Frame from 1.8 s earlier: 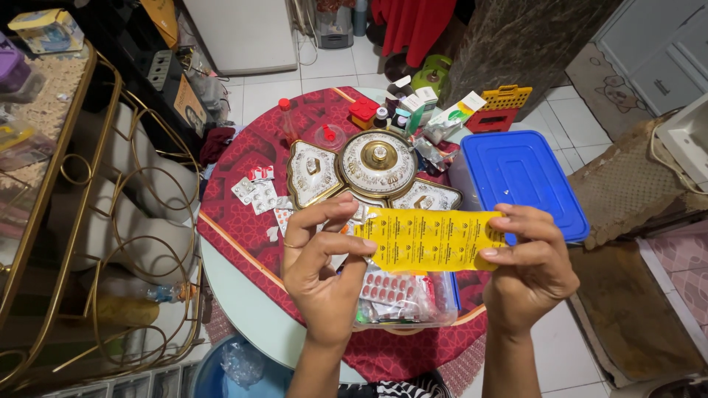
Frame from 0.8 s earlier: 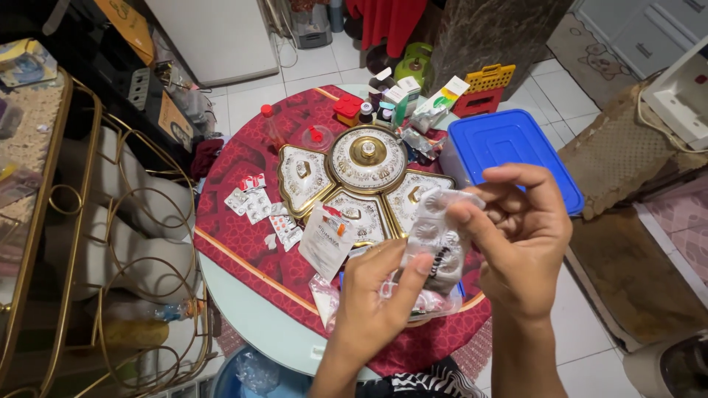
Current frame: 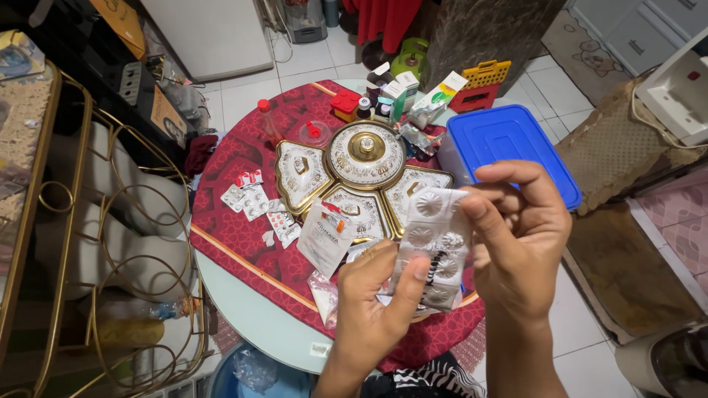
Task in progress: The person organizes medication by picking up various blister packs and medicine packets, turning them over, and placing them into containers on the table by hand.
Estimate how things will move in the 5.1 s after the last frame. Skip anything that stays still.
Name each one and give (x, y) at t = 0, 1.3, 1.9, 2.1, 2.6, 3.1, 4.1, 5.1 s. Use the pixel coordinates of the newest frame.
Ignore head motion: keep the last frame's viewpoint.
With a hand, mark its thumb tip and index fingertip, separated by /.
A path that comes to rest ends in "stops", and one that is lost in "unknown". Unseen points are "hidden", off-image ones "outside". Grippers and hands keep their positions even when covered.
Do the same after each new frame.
yellow and silver blister pack: (434, 249) (384, 185) (427, 154) (432, 144) (422, 138) (419, 129) stops
blue-backed blister pack: (278, 221) (278, 221) (278, 221) (278, 221) (278, 221) (278, 221) (281, 218) (273, 247)
left hand: (425, 262)/(424, 262) (380, 208)/(389, 215) (415, 174)/(410, 158) (422, 162)/(412, 144) (413, 165)/(403, 151) (398, 171)/(390, 158) (251, 249)/(253, 239) (255, 256)/(260, 245)
right hand: (473, 200)/(488, 175) (415, 221)/(416, 189) (439, 170)/(441, 156) (441, 152)/(447, 143) (429, 147)/(434, 139) (428, 152)/(431, 144) (287, 251)/(283, 228) (287, 241)/(279, 229)

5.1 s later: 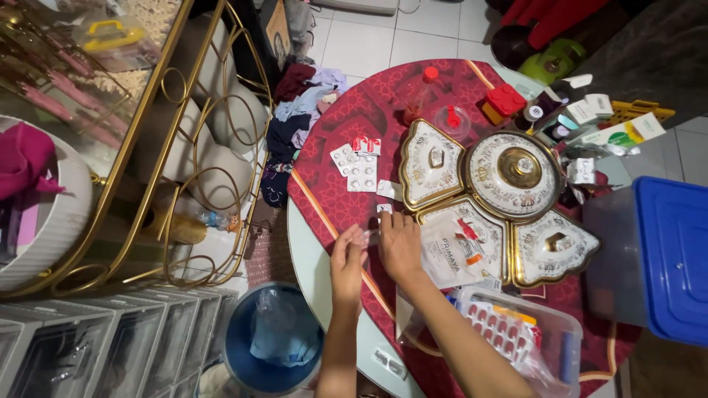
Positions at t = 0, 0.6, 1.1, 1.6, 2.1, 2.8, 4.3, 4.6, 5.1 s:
blue-backed blister pack: (373, 235) (370, 240) (364, 234) (487, 239) (670, 335) outside outside outside outside
left hand: (355, 239)/(358, 226) (358, 252)/(357, 236) (356, 254)/(354, 238) (461, 242)/(455, 221) (651, 339)/(648, 283) outside outside outside outside
right hand: (385, 233)/(382, 217) (378, 248)/(378, 229) (379, 247)/(380, 225) (519, 252)/(501, 248) outside outside outside outside outside

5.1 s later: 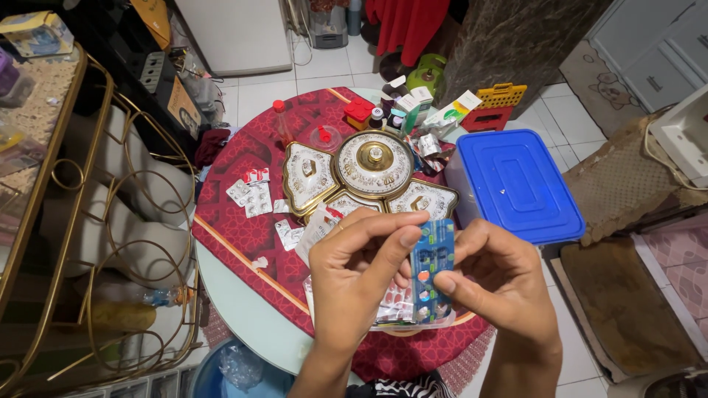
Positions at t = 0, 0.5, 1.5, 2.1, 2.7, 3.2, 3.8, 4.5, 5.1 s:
blue-backed blister pack: (433, 271) (431, 270) (434, 269) (434, 265) (440, 226) (419, 177) (424, 143) (415, 145) (415, 145)
left hand: (414, 234)/(417, 217) (413, 234)/(418, 214) (416, 233)/(420, 214) (418, 228)/(422, 210) (426, 188)/(429, 170) (413, 160)/(410, 148) (419, 173)/(411, 161) (389, 181)/(385, 170) (261, 239)/(263, 227)
right hand: (444, 280)/(457, 266) (442, 281)/(459, 265) (444, 280)/(459, 266) (446, 274)/(463, 258) (452, 231)/(462, 219) (441, 192)/(439, 180) (431, 150)/(436, 141) (425, 154)/(428, 146) (293, 233)/(292, 223)

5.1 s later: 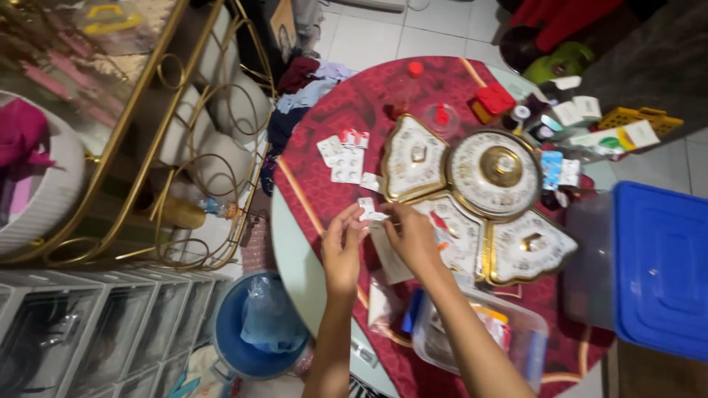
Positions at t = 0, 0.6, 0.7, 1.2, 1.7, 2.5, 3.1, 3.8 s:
silver blister pack marked 3x1: (376, 217) (360, 204) (357, 194) (437, 211) (522, 284) (619, 318) (638, 327) (622, 325)
left hand: (355, 220)/(359, 205) (331, 221)/(335, 207) (332, 214)/(334, 199) (420, 230)/(419, 207) (539, 286)/(545, 264) (622, 355)/(638, 312) (637, 369)/(669, 330) (622, 362)/(649, 320)
right hand: (385, 221)/(386, 209) (351, 212)/(361, 190) (349, 202)/(357, 178) (467, 212)/(461, 198) (566, 326)/(574, 301) outside outside outside

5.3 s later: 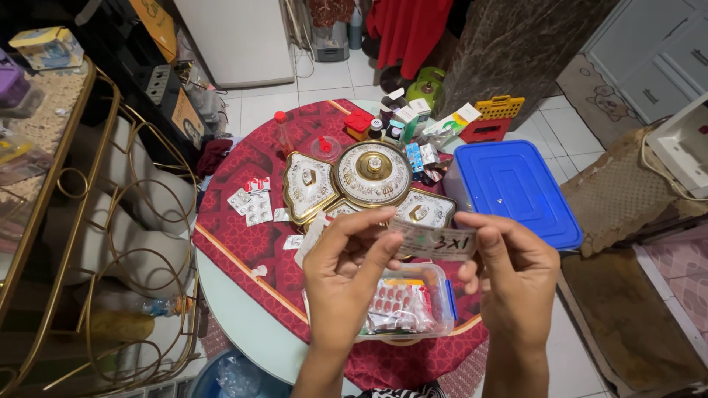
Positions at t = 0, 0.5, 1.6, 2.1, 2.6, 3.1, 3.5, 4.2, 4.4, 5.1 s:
silver blister pack marked 3x1: (434, 241) (435, 242) (434, 245) (433, 245) (434, 243) (436, 244) (434, 244) (424, 222) (426, 224) (423, 238)
left hand: (395, 241)/(389, 216) (391, 240)/(394, 217) (385, 240)/(388, 220) (379, 240)/(389, 221) (386, 242)/(391, 221) (391, 242)/(386, 216) (389, 244)/(384, 216) (409, 233)/(390, 165) (413, 237)/(394, 168) (432, 267)/(377, 202)
right hand: (487, 231)/(468, 220) (490, 229)/(470, 223) (494, 234)/(471, 231) (490, 228)/(467, 225) (492, 226)/(469, 224) (514, 230)/(474, 226) (512, 235)/(474, 228) (465, 266)/(454, 245) (466, 268)/(453, 250) (504, 259)/(480, 231)

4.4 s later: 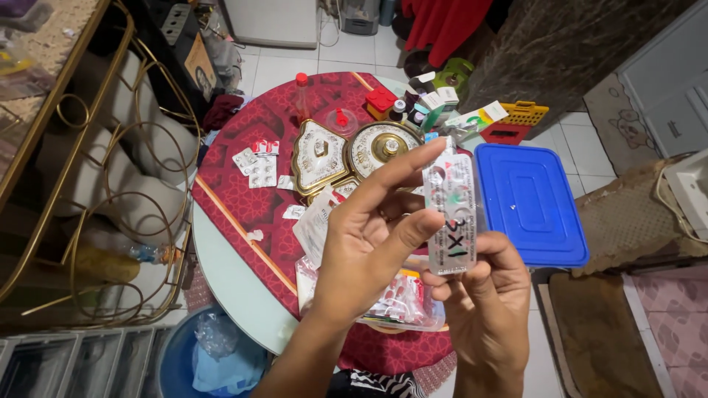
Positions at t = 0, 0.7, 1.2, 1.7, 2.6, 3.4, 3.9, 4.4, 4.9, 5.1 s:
silver blister pack marked 3x1: (450, 213) (445, 228) (462, 254) (468, 268) (469, 273) (465, 266) (424, 192) (450, 145) (435, 147) (423, 144)
left hand: (441, 224)/(431, 149) (456, 258)/(406, 182) (464, 276)/(454, 226) (471, 283)/(457, 234) (473, 289)/(457, 236) (467, 276)/(454, 227) (418, 190)/(417, 168) (409, 177)/(404, 165) (393, 175)/(389, 165) (375, 179)/(371, 167)
right hand: (480, 266)/(468, 246) (524, 263)/(501, 231) (501, 257)/(507, 224) (503, 263)/(508, 241) (505, 266)/(509, 245) (498, 257)/(501, 236) (439, 200)/(438, 189) (460, 161)/(460, 160) (443, 161)/(448, 159) (426, 158)/(429, 155)

